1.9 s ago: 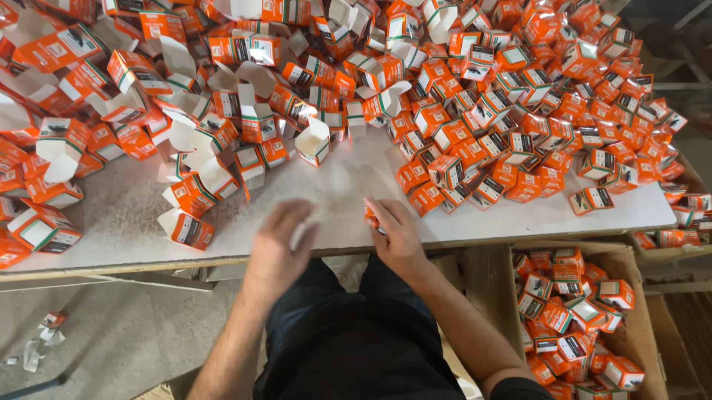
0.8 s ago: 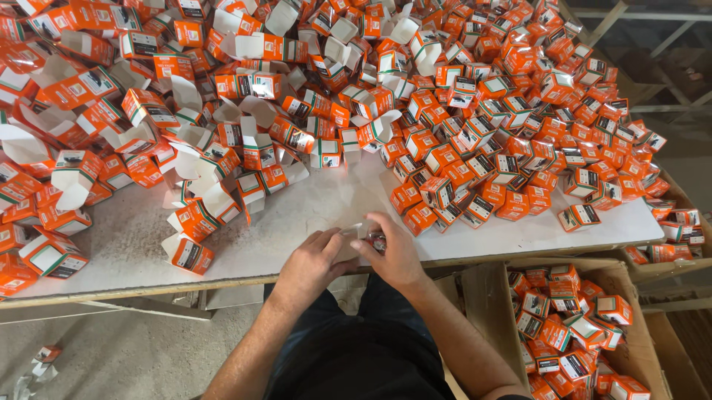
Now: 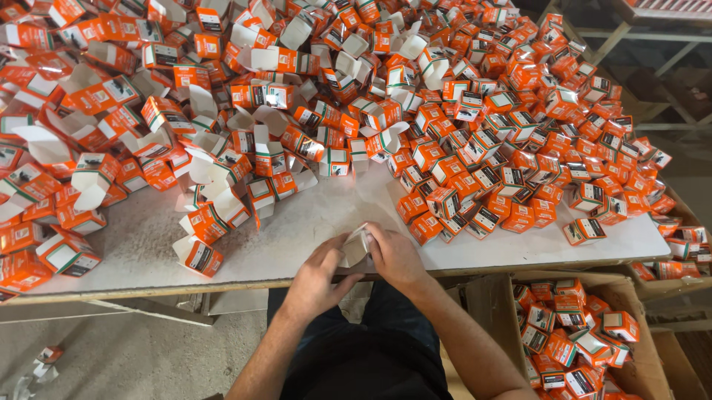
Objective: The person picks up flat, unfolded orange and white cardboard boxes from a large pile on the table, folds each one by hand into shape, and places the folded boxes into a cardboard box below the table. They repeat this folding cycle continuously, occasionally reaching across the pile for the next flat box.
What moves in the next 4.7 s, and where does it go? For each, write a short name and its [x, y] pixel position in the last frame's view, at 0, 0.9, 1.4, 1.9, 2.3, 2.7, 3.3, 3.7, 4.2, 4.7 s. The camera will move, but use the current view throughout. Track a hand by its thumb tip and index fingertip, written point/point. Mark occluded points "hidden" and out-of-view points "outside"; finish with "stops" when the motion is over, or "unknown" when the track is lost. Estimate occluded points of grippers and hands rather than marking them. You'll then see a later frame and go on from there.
small orange and white carton: [354, 248] [348, 242] [352, 242] [356, 238] [357, 240] [355, 249] [355, 246] [495, 226] hidden hidden
left hand: [354, 269]/[343, 254] [358, 262]/[352, 226] [357, 264]/[347, 238] [354, 265]/[355, 239] [355, 263]/[354, 246] [347, 265]/[344, 252] [351, 268]/[356, 254] [185, 274]/[131, 268] [324, 220]/[329, 192] [342, 213]/[342, 184]
right hand: [368, 238]/[364, 226] [367, 257]/[354, 239] [355, 250]/[355, 236] [363, 252]/[359, 233] [368, 253]/[361, 237] [364, 261]/[356, 244] [364, 265]/[357, 249] [496, 238]/[507, 226] [381, 149]/[368, 134] [327, 101]/[330, 67]

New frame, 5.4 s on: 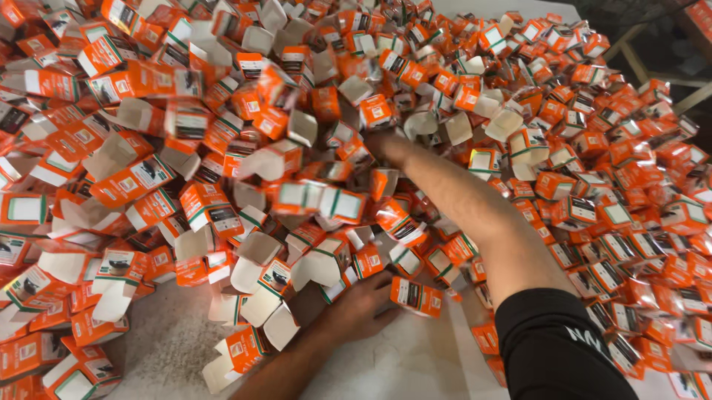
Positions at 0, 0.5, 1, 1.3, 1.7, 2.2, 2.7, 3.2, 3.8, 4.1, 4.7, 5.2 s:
small orange and white carton: hidden hidden hidden hidden hidden [405, 319] [403, 377] [408, 369] [410, 370] [414, 373] [413, 383] [416, 386]
small part in orange wrapper: hidden hidden hidden hidden hidden [461, 217] [449, 392] [438, 367] [448, 369] [414, 370] [410, 385] [410, 382]
left hand: [399, 315]/[407, 292] [398, 325]/[410, 294] [409, 328]/[422, 307] [408, 319]/[420, 301] [407, 315]/[415, 291] [392, 343]/[390, 320] [402, 386]/[394, 361] [388, 367]/[380, 358] [414, 385]/[402, 345] [409, 383]/[403, 339] [407, 390]/[405, 365] outside/[407, 381]
right hand: [366, 166]/[358, 132] [401, 154]/[372, 122] [415, 144]/[421, 141] [381, 170]/[375, 162] [376, 162]/[370, 143] [478, 239]/[467, 211] [429, 376]/[431, 351] [428, 360]/[430, 345] [443, 389]/[461, 356] [414, 389]/[424, 358] [414, 393]/[415, 371] [418, 392]/[416, 370]

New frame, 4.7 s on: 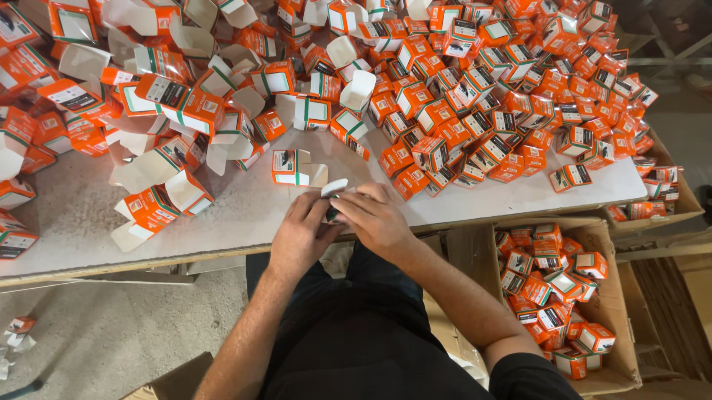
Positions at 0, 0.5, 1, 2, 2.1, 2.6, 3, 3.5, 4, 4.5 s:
small orange and white carton: [333, 207] [333, 206] [334, 200] [330, 210] [330, 207] [347, 214] [391, 188] stops
small orange and white carton: [291, 168] [291, 168] [291, 168] [291, 168] [291, 168] [291, 168] [291, 168] [291, 168] [291, 168] [325, 213]
small part in orange wrapper: hidden hidden hidden hidden hidden hidden hidden hidden [356, 229] [342, 234]
left hand: [338, 229]/[330, 203] [338, 233]/[328, 208] [329, 207]/[308, 189] [323, 221]/[320, 201] [325, 220]/[323, 203] [324, 231]/[331, 212] [310, 39]/[309, 39] [292, 17]/[291, 2] [314, 215]/[315, 210] [322, 220]/[316, 186]
right hand: [338, 221]/[334, 198] [342, 220]/[337, 201] [343, 217]/[339, 193] [336, 221]/[326, 199] [335, 221]/[326, 201] [344, 230]/[343, 212] [383, 210]/[388, 188] [368, 232]/[372, 216] [350, 231]/[351, 203] [338, 238]/[339, 221]

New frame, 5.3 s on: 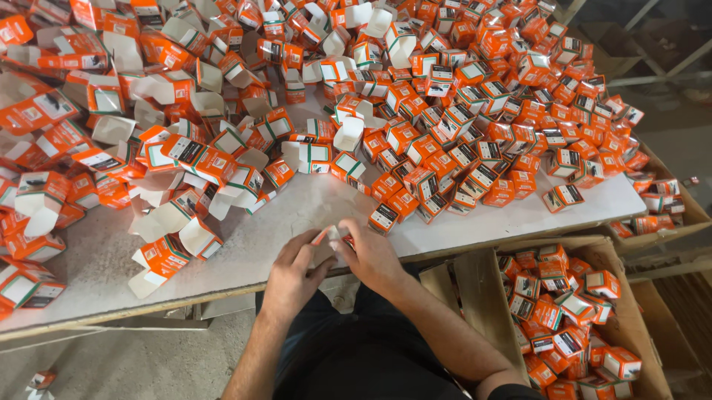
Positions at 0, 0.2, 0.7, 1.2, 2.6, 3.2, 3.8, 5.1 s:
small orange and white carton: [384, 217] [384, 217] [384, 217] [384, 217] [384, 217] [384, 217] [370, 192] [370, 193]
small orange and white carton: [326, 247] [321, 239] [321, 242] [328, 241] [335, 251] [333, 249] [346, 205] [347, 202]
small part in orange wrapper: [346, 239] [363, 241] [323, 248] [328, 240] hidden hidden hidden hidden
left hand: [333, 263]/[319, 240] [333, 257]/[319, 222] [338, 261]/[325, 221] [332, 262]/[316, 237] [328, 268]/[315, 246] [326, 269]/[328, 256] [281, 134]/[284, 125] [272, 194]/[255, 167]
right hand: [335, 245]/[342, 224] [357, 255]/[359, 222] [333, 252]/[324, 237] [333, 257]/[331, 238] [341, 262]/[330, 241] [340, 268]/[333, 252] [363, 226]/[362, 207] [352, 249]/[335, 232]

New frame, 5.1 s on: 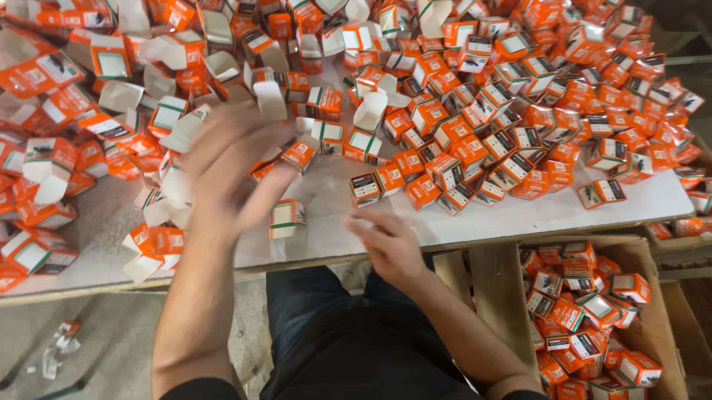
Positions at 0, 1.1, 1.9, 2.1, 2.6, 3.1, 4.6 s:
small orange and white carton: [286, 218] [251, 200] [332, 218] [331, 219] [327, 218] [333, 216] [342, 220]
small part in orange wrapper: hidden hidden [349, 231] [351, 227] [332, 206] [335, 225] hidden
left hand: [285, 178]/[268, 148] [270, 234]/[260, 216] [333, 254]/[321, 235] [338, 239]/[322, 222] [342, 243]/[320, 205] [344, 241]/[332, 216] [344, 241]/[338, 227]
right hand: [367, 236]/[350, 218] [289, 198]/[285, 193] [342, 233]/[346, 200] [340, 232]/[353, 223] [352, 239]/[341, 216] [341, 231]/[341, 225] [349, 227]/[347, 214]

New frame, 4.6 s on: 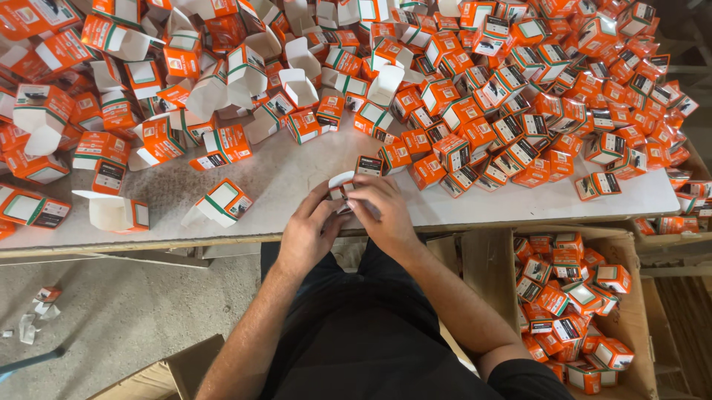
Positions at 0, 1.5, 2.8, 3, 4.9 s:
small orange and white carton: [343, 196] [349, 201] [351, 169] [351, 169] hidden
left hand: [343, 217]/[339, 201] [336, 228]/[338, 215] [336, 33]/[328, 18] [340, 30]/[336, 6] outside
right hand: [350, 203]/[349, 189] [359, 224]/[348, 205] [382, 213]/[383, 202] [381, 220]/[382, 209] unknown

